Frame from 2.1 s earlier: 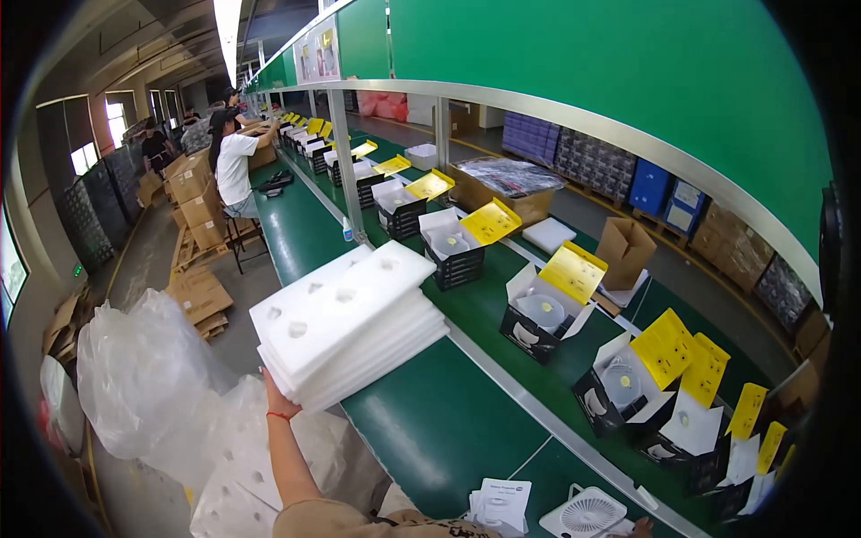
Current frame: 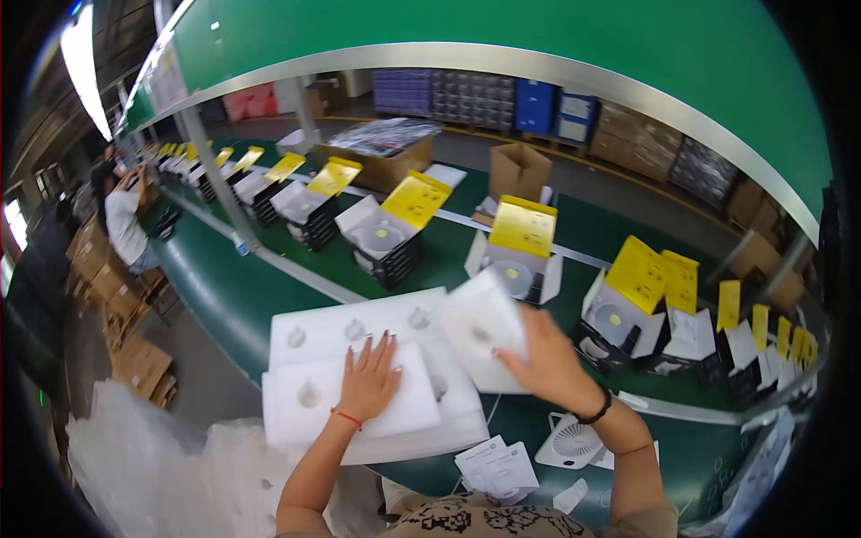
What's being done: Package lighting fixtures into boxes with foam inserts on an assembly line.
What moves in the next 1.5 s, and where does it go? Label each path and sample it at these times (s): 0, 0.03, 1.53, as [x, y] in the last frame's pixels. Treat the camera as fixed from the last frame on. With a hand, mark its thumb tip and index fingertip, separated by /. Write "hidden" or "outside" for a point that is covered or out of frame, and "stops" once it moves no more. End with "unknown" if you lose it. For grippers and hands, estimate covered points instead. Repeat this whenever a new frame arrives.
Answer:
square white foam insert: [482, 332] [498, 322] [619, 322]
two-section white foam insert: [350, 394] [350, 394] [475, 321]
left hand: [397, 373]/[391, 340] [393, 372]/[387, 340] [442, 304]/[442, 319]
right hand: [506, 352]/[521, 313] [520, 348]/[535, 308] [617, 328]/[623, 316]

